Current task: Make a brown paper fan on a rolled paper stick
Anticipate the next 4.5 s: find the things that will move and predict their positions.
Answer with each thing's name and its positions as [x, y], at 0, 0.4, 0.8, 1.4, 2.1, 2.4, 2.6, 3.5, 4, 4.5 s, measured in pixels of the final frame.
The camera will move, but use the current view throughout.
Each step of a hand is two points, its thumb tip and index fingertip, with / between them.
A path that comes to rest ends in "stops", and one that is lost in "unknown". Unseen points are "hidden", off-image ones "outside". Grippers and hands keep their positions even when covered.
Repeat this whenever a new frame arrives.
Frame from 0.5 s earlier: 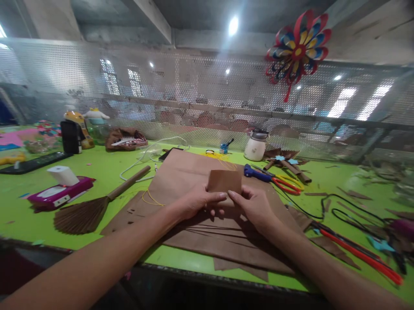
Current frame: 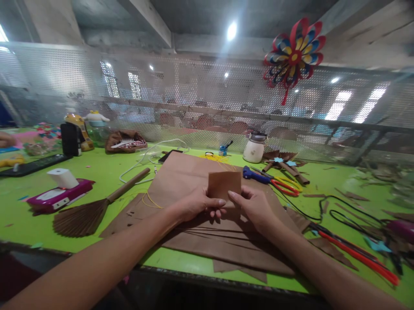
small brown paper square: [224, 186] [222, 181] [220, 180] [220, 180] [220, 180] [220, 183] [220, 182] [225, 180] [225, 179] [233, 192]
left hand: [226, 204]/[226, 207] [225, 198]/[226, 203] [224, 197]/[225, 202] [224, 197]/[224, 201] [224, 193]/[227, 202] [224, 196]/[227, 205] [223, 197]/[227, 204] [226, 197]/[223, 207] [222, 193]/[228, 196] [226, 203]/[232, 203]
right hand: [230, 193]/[230, 197] [227, 194]/[229, 208] [229, 192]/[235, 207] [228, 191]/[231, 205] [229, 192]/[231, 207] [228, 195]/[231, 209] [228, 196]/[232, 211] [229, 195]/[232, 201] [235, 193]/[232, 202] [244, 181]/[240, 186]

